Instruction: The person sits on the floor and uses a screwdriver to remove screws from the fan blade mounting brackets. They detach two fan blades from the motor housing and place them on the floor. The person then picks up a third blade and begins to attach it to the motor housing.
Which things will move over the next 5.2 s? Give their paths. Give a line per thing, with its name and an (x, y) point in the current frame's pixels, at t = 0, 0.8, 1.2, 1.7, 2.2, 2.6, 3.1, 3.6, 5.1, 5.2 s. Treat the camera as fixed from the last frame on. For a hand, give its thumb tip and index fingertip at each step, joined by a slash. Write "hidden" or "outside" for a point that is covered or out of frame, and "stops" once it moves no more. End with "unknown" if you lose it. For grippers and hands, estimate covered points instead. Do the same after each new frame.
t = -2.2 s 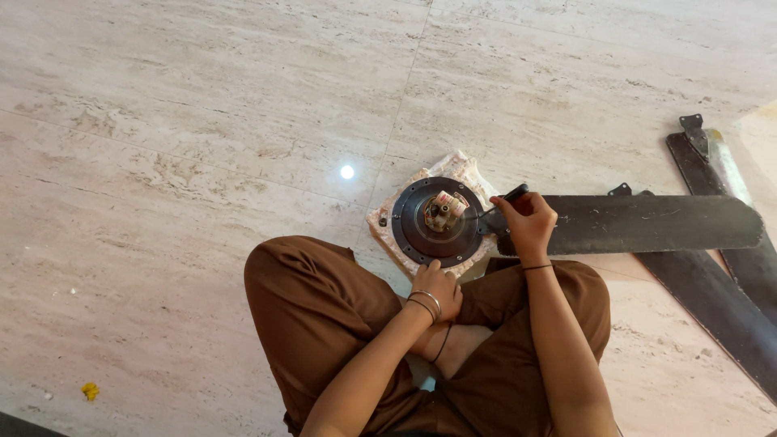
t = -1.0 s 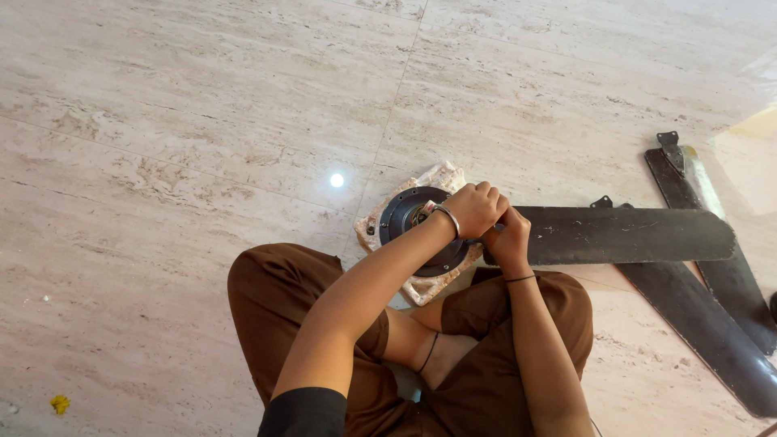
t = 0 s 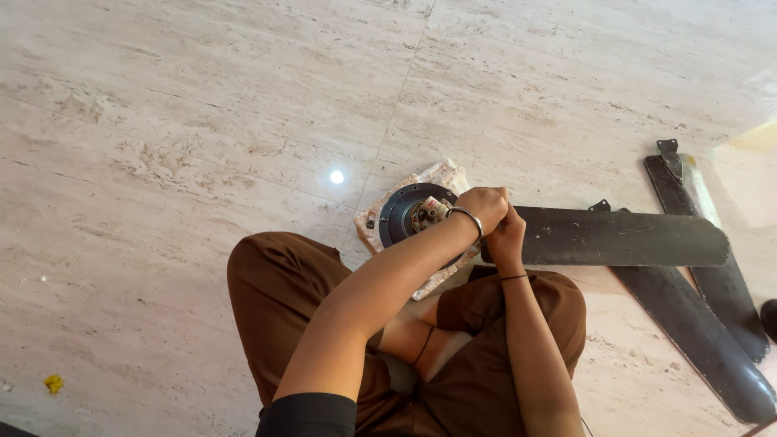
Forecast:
left hand: (491, 214)/(490, 201) (499, 207)/(496, 192) (510, 182)/(505, 200) (497, 175)/(495, 202) (494, 173)/(480, 201) (506, 184)/(485, 208) (497, 177)/(493, 202) (503, 185)/(492, 209) (494, 210)/(492, 211) (490, 209)/(488, 210)
right hand: (487, 213)/(492, 208) (482, 216)/(488, 223) (487, 218)/(484, 225) (510, 210)/(507, 208) (506, 212)/(503, 212) (475, 223)/(476, 212) (480, 216)/(480, 213) (483, 216)/(482, 214) (474, 227)/(470, 223) (475, 225)/(472, 222)

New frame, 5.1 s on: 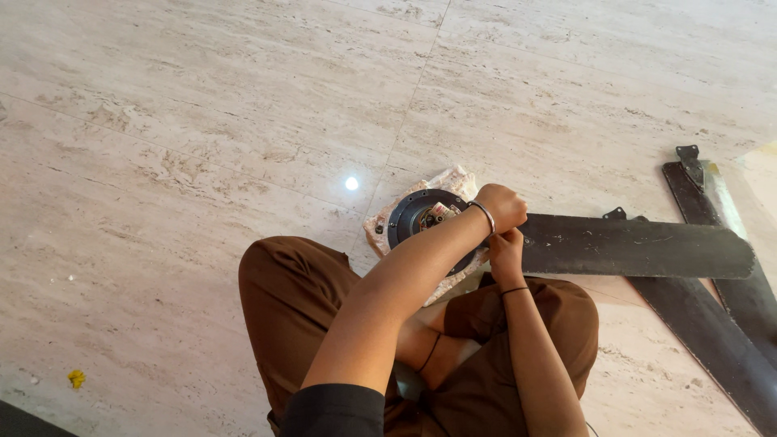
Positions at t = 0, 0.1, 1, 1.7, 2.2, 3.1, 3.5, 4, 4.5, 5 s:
left hand: (511, 216)/(508, 217) (506, 215)/(504, 216) (495, 213)/(497, 212) (513, 223)/(500, 219) (485, 220)/(480, 219) (492, 215)/(495, 215) (506, 205)/(494, 213) (505, 219)/(493, 217) (509, 206)/(499, 212) (496, 212)/(495, 211)
right hand: (489, 233)/(486, 229) (491, 230)/(487, 227) (490, 225)/(490, 217) (494, 226)/(491, 227) (489, 227)/(487, 222) (488, 223)/(490, 214) (492, 219)/(492, 219) (495, 223)/(496, 228) (494, 222)/(491, 220) (490, 222)/(493, 212)

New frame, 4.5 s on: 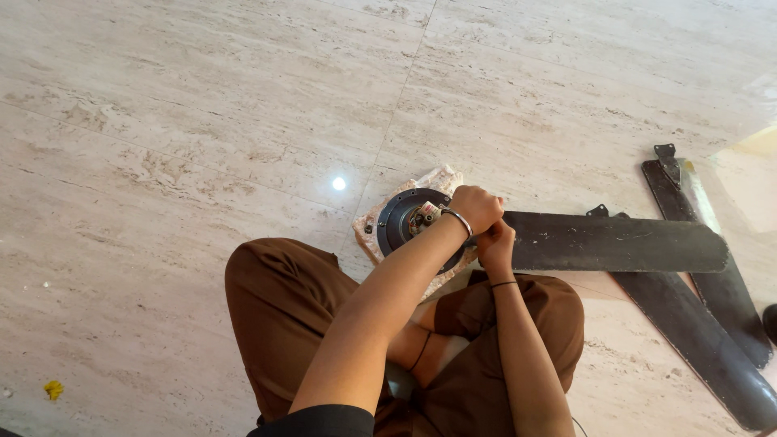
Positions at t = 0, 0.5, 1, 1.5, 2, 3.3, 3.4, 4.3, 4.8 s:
left hand: (497, 205)/(487, 211) (485, 211)/(483, 210) (484, 216)/(486, 212) (490, 223)/(490, 217) (510, 208)/(506, 211) (508, 217)/(485, 209) (507, 218)/(484, 209) (481, 215)/(475, 213) (492, 207)/(492, 209)

